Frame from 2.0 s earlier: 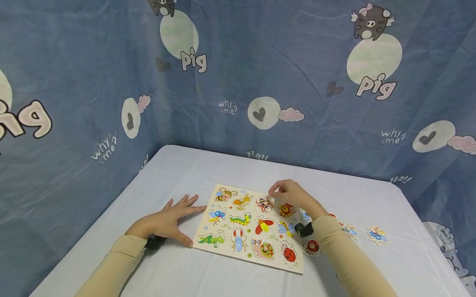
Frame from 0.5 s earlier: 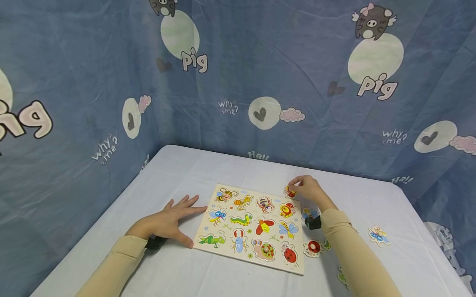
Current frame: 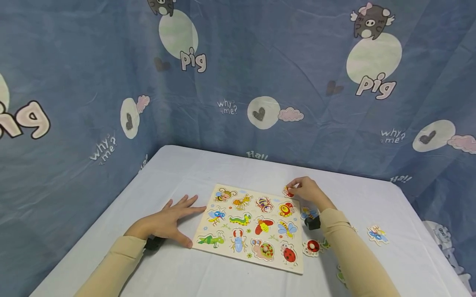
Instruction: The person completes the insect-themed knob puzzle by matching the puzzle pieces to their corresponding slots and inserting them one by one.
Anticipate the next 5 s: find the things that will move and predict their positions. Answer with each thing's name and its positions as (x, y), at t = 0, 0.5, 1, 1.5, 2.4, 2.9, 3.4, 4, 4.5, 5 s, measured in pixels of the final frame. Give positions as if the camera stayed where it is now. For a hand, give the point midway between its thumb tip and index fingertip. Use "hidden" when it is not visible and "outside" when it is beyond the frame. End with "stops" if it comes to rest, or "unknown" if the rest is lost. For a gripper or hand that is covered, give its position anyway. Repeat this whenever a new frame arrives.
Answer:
red and yellow bug puzzle piece: (289, 192) (289, 192) (287, 192) (290, 190) (292, 190) (294, 190) (295, 191) (292, 198) (288, 203) (285, 207)
right hand: (280, 189) (280, 189) (281, 188) (284, 188) (285, 188) (288, 187) (290, 190) (288, 197) (285, 203) (282, 207)

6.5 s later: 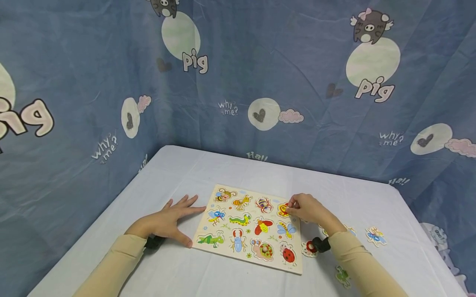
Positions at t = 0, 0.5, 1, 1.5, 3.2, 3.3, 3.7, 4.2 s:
right hand: (280, 211) (280, 210) (290, 200) (312, 203) (371, 231) (371, 231) (370, 231) (369, 235)

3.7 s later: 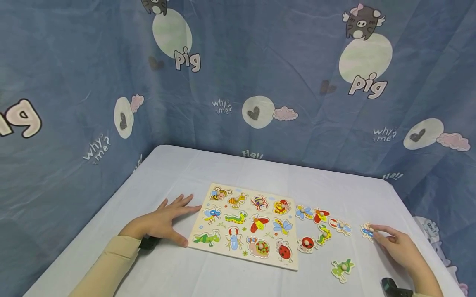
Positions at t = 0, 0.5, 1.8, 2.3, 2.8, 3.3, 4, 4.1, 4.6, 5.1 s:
blue mosquito puzzle piece: (368, 232) (369, 235) (369, 235) (369, 235) (368, 235) (367, 237) (362, 231) (359, 229) (340, 217) (322, 206)
right hand: (364, 227) (364, 230) (365, 236) (365, 234) (364, 233) (362, 235) (357, 228) (353, 226) (334, 216) (314, 206)

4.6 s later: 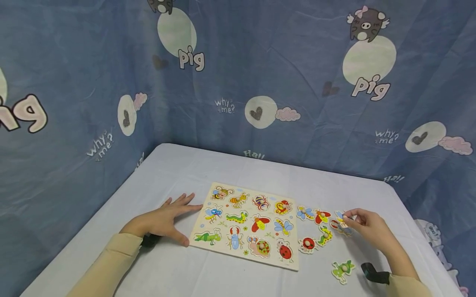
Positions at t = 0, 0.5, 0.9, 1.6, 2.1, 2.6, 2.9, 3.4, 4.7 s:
blue mosquito puzzle piece: (341, 219) (323, 207) (309, 201) (285, 196) (267, 198) (247, 202) (234, 205) (217, 213) (212, 215)
right hand: (335, 217) (316, 207) (302, 200) (279, 194) (261, 196) (241, 201) (228, 203) (212, 211) (205, 213)

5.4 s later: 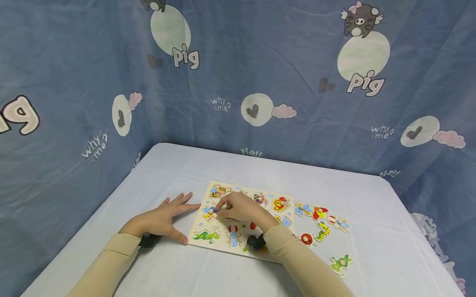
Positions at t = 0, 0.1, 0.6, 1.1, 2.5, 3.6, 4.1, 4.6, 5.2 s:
right hand: (210, 213) (212, 213) (229, 211) (257, 211) (308, 220) (317, 230) stops

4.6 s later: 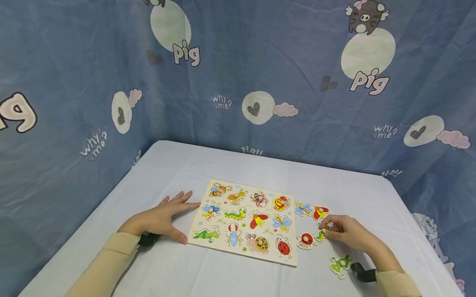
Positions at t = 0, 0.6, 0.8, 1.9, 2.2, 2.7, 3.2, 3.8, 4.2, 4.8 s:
green caterpillar puzzle piece: (323, 232) (322, 231) (322, 228) (296, 206) (287, 204) (275, 201) (261, 200) (246, 205) (236, 210) (232, 214)
right hand: (313, 232) (315, 231) (315, 229) (290, 207) (283, 204) (271, 201) (258, 201) (242, 206) (233, 210) (227, 214)

